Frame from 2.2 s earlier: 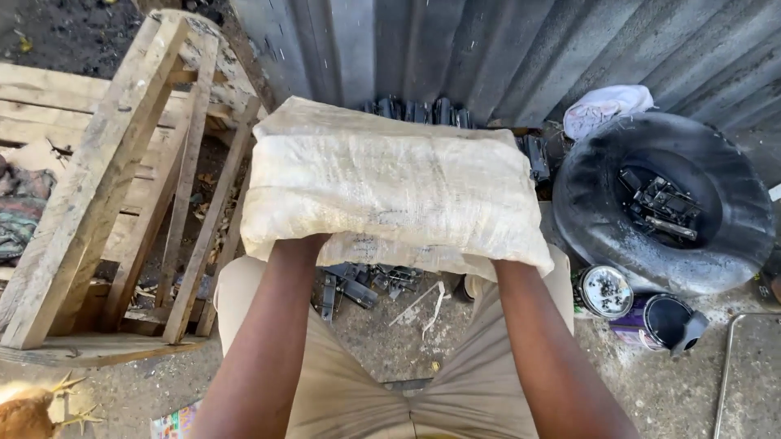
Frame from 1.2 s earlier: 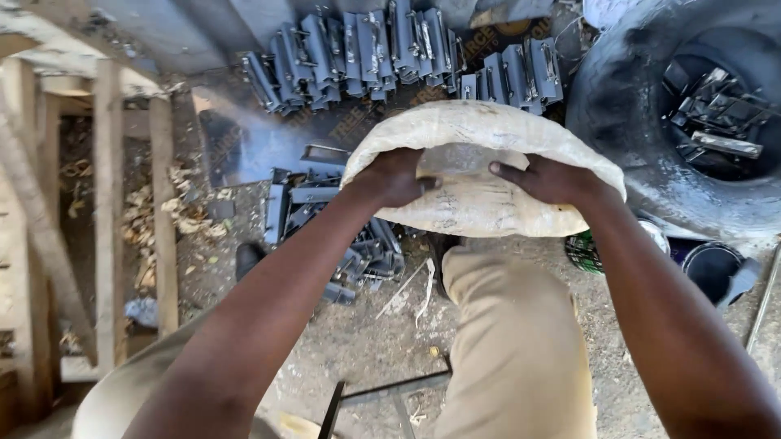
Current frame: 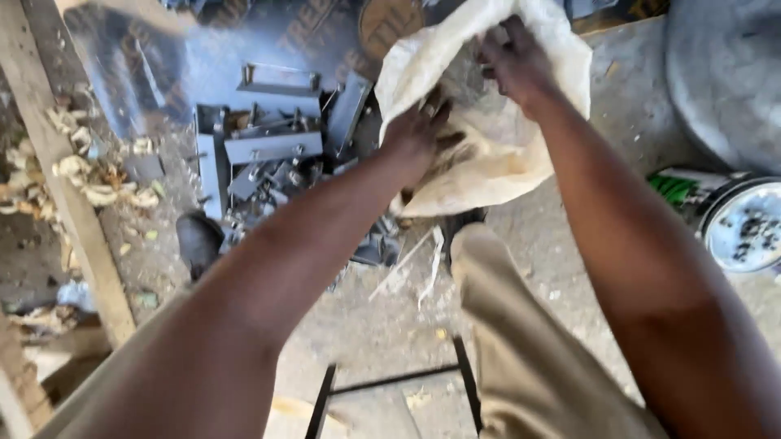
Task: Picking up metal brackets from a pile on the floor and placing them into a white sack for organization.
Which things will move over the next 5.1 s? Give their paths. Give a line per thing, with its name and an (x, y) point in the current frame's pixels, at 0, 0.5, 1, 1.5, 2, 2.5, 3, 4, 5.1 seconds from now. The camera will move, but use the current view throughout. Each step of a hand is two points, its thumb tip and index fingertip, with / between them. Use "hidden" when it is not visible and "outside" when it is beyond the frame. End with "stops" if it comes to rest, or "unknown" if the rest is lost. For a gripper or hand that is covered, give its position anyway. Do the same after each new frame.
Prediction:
white woven sack: (486, 107) (467, 114) (497, 144) (494, 140) (483, 135) stops
grey metal bracket with bolts: (345, 113) (345, 113) (345, 113) (345, 113) (345, 113) (342, 118) (318, 130) (369, 154) (483, 156)
grey metal bracket with bolts: hidden hidden hidden (382, 161) (382, 161) (389, 174) (411, 187) (424, 170) (506, 150)
left hand: (440, 190)/(464, 149) (430, 118)/(465, 86) (474, 153)/(479, 139) (477, 138)/(490, 117) (402, 204)/(396, 184) (357, 151)/(328, 117) (335, 127)/(314, 99) (414, 162)/(374, 144) (407, 120)/(384, 122)
right hand: (476, 63)/(486, 62) (472, 157)/(475, 98) (503, 159)/(507, 128) (488, 171)/(491, 142) (411, 192)/(405, 198) (400, 212)/(401, 199) (432, 201)/(439, 200) (431, 205)/(434, 175) (468, 161)/(474, 125)

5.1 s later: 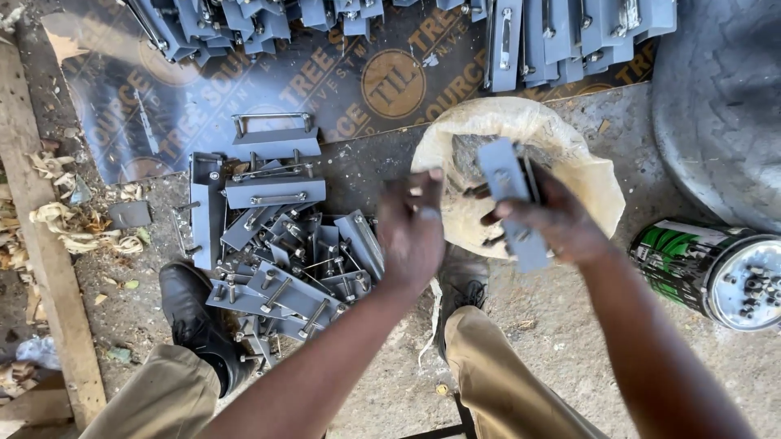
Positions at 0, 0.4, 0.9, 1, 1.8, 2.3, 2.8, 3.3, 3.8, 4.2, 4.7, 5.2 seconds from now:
white woven sack: (517, 177) (511, 177) (502, 179) (499, 183) (495, 181) stops
grey metal bracket with bolts: (510, 204) (513, 176) (474, 183) (473, 190) (447, 179) (451, 172) (455, 177) (455, 177) (455, 177) hidden hidden hidden
grey metal bracket with bolts: (527, 195) (495, 166) (487, 175) (487, 182) hidden hidden hidden hidden hidden hidden hidden hidden
grey metal bracket with bolts: (276, 193) (276, 193) (276, 193) (276, 193) (276, 193) (276, 193) (286, 195) (274, 169) (305, 220) (353, 227) (413, 230) (399, 228)
grey metal bracket with bolts: (276, 140) (276, 140) (276, 140) (276, 140) (276, 140) (276, 140) (276, 140) (289, 134) (366, 195) (478, 211) (441, 225) (458, 214)
left hand: (434, 166)/(405, 165) (439, 185)/(424, 172) (430, 210)/(408, 191) (426, 205)/(407, 186) (409, 189)/(399, 178) (401, 186)/(383, 174) (309, 220)/(287, 173) (282, 193)/(264, 155) (276, 219)/(336, 177) (336, 201)/(386, 192) (408, 205)/(398, 176) (374, 196)/(402, 192)
right hand: (493, 207)/(493, 168) (508, 156)/(507, 150) (476, 150)/(464, 160) (476, 159)/(461, 167) (446, 160)/(466, 145) (430, 182)/(467, 146) (406, 217)/(404, 208) (402, 198)/(397, 195) (409, 168)/(373, 169) (473, 173)/(428, 175) (456, 169)/(422, 182) (476, 190)/(456, 183)

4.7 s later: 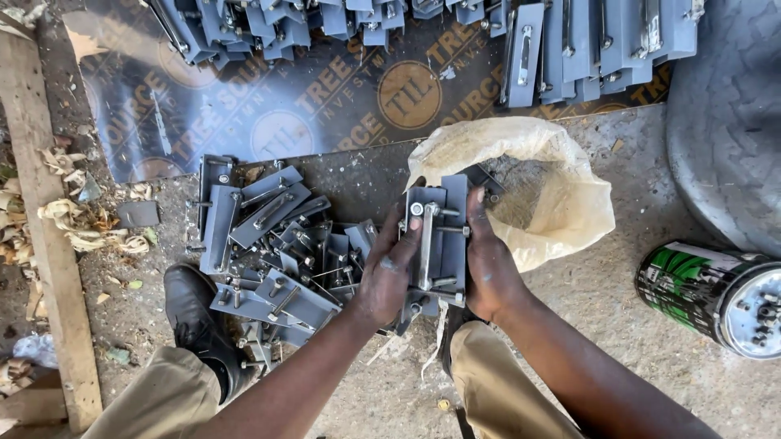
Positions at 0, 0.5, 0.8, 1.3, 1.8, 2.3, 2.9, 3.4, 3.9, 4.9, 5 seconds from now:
white woven sack: (510, 191) (510, 191) (510, 191) (510, 191) (510, 191) (507, 187) (517, 177) (516, 168) (515, 200) (530, 201) (525, 206)
grey metal bracket with bolts: (425, 238) (411, 235) (404, 239) (391, 236) (426, 238) (535, 193) (492, 163) (473, 147) hidden hidden hidden
grey metal bracket with bolts: (453, 234) (469, 223) (467, 237) (483, 214) (456, 235) (554, 196) (497, 144) hidden hidden hidden hidden
left hand: (422, 213)/(410, 183) (388, 203)/(415, 199) (386, 202)/(416, 204) (364, 183)/(377, 178) (399, 204)/(409, 197) (499, 146)/(484, 104) (476, 118)/(478, 100) (462, 101)/(465, 98) (520, 162)/(532, 149) (473, 230)/(411, 189) (468, 251)/(411, 210)
right hand: (475, 179)/(435, 190) (490, 200)/(470, 192) (499, 205)/(480, 213) (512, 193)/(504, 187) (421, 257)/(437, 182) (528, 199)/(531, 148) (500, 147)/(506, 136) (469, 154)/(475, 119) (494, 189)/(496, 173) (513, 171)/(534, 168) (503, 217)/(525, 212)

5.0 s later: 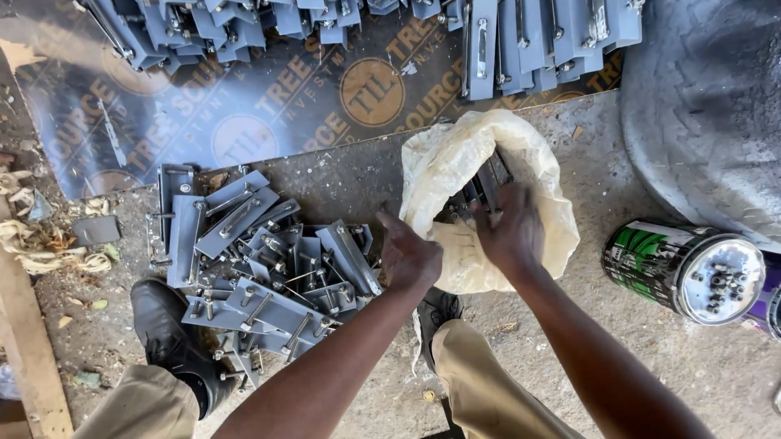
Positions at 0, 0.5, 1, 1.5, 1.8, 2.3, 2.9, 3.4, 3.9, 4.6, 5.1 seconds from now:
white woven sack: (488, 201) (483, 216) (470, 225) (470, 225) (470, 225) (470, 225) (470, 225) (470, 225) (470, 225) (479, 213) (484, 207)
grey metal bracket with bolts: (349, 257) (349, 257) (357, 269) (322, 272) (258, 270) (275, 264) (266, 272) (269, 270) (349, 262) (512, 229) (432, 225)
grey metal bracket with bolts: hidden hidden hidden hidden hidden hidden (356, 277) (365, 235) (380, 241) (506, 214) hidden
left hand: (438, 248)/(380, 211) (425, 263)/(392, 236) (343, 264)/(339, 252) (358, 266)/(316, 228) (262, 250)/(263, 229) (242, 249)/(278, 215) (246, 240)/(269, 230) (257, 245)/(274, 238) (365, 243)/(344, 221) (514, 234)/(537, 205) (480, 252)/(487, 253)
right hand: (472, 212)/(492, 206) (472, 253)/(473, 257) (346, 282)/(371, 265) (364, 271)/(343, 249) (341, 247)/(332, 215) (340, 271)/(329, 249) (380, 264)/(370, 266) (400, 254)/(375, 251) (403, 267)/(382, 234) (529, 245)/(553, 239) (551, 233)/(548, 228)

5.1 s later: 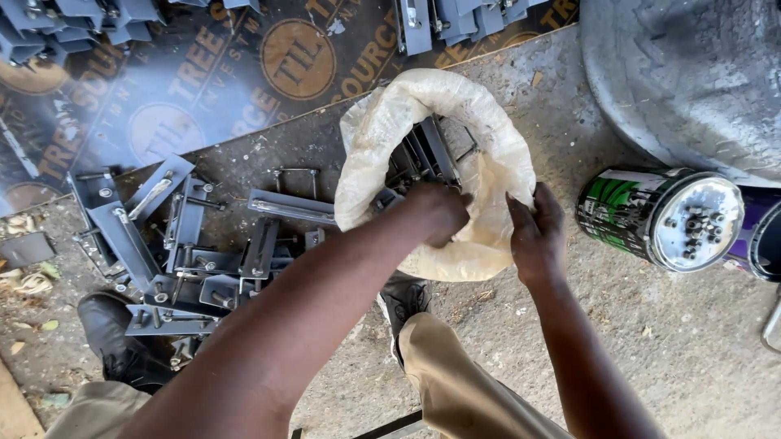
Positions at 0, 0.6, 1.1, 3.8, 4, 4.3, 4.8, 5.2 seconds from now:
white woven sack: (437, 174) (437, 179) (441, 182) (485, 186) (466, 191) (466, 185) stops
grey metal bracket with bolts: (393, 199) (402, 204) (429, 213) (421, 211) stops
grey metal bracket with bolts: (293, 207) (293, 207) (293, 207) (293, 207) (293, 207) (302, 210) (264, 165) (217, 210)
grey metal bracket with bolts: hidden hidden hidden (318, 263) (318, 263) (318, 263) (330, 255) (336, 257)
left hand: (445, 222)/(454, 222) (445, 218)/(437, 222) (434, 187)/(428, 197) (464, 225)/(475, 213) (429, 234)/(464, 213) (315, 224)/(324, 198) (261, 159)/(261, 150) (188, 195)/(239, 173)
right hand: (511, 195)/(508, 189) (507, 204)/(509, 208) (519, 212)/(529, 214) (601, 193)/(612, 191) (554, 201)/(582, 197) (343, 266)/(339, 260) (324, 264)/(343, 247) (352, 278)/(351, 243)

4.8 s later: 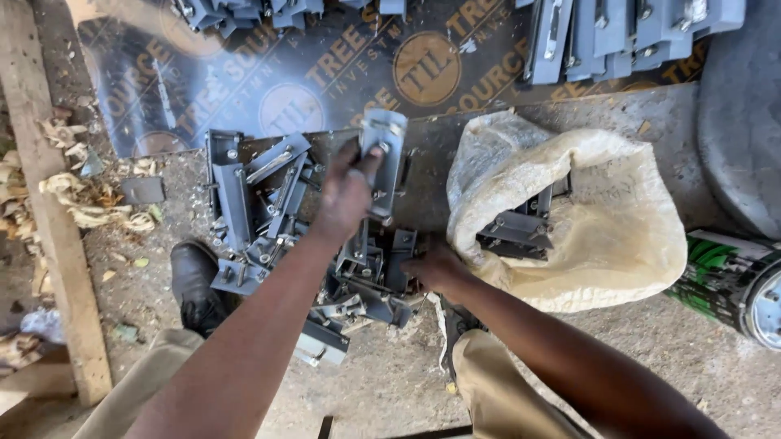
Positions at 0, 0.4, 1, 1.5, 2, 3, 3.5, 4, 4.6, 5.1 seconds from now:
white woven sack: (565, 213) (565, 213) (565, 213) (565, 213) (565, 213) (562, 212) (560, 220) (558, 207) (565, 210) (538, 202)
grey metal bracket with bolts: (381, 162) (345, 194) (412, 208) (460, 206) (559, 208) (565, 183) (560, 188) (559, 172) (562, 190) (562, 190)
grey metal bracket with bolts: (402, 259) (420, 260) (522, 212) (495, 209) (597, 207) (580, 217) (578, 216) (585, 198) stops
left hand: (389, 156)/(381, 148) (334, 175)/(375, 165) (415, 210)/(416, 193) (479, 238)/(462, 182) (588, 243)/(552, 203) (603, 221)/(600, 222) (610, 214)/(594, 223) (587, 230)/(595, 210) (538, 247)/(559, 198) (450, 178)/(453, 170)
right hand: (397, 266)/(412, 253) (432, 283)/(435, 250) (516, 205)/(492, 186) (495, 207)/(497, 165) (538, 247)/(567, 196) (661, 226)/(670, 205) (656, 227)/(665, 211) (642, 217)/(654, 200) (636, 212)/(658, 185) (554, 229)/(574, 203)

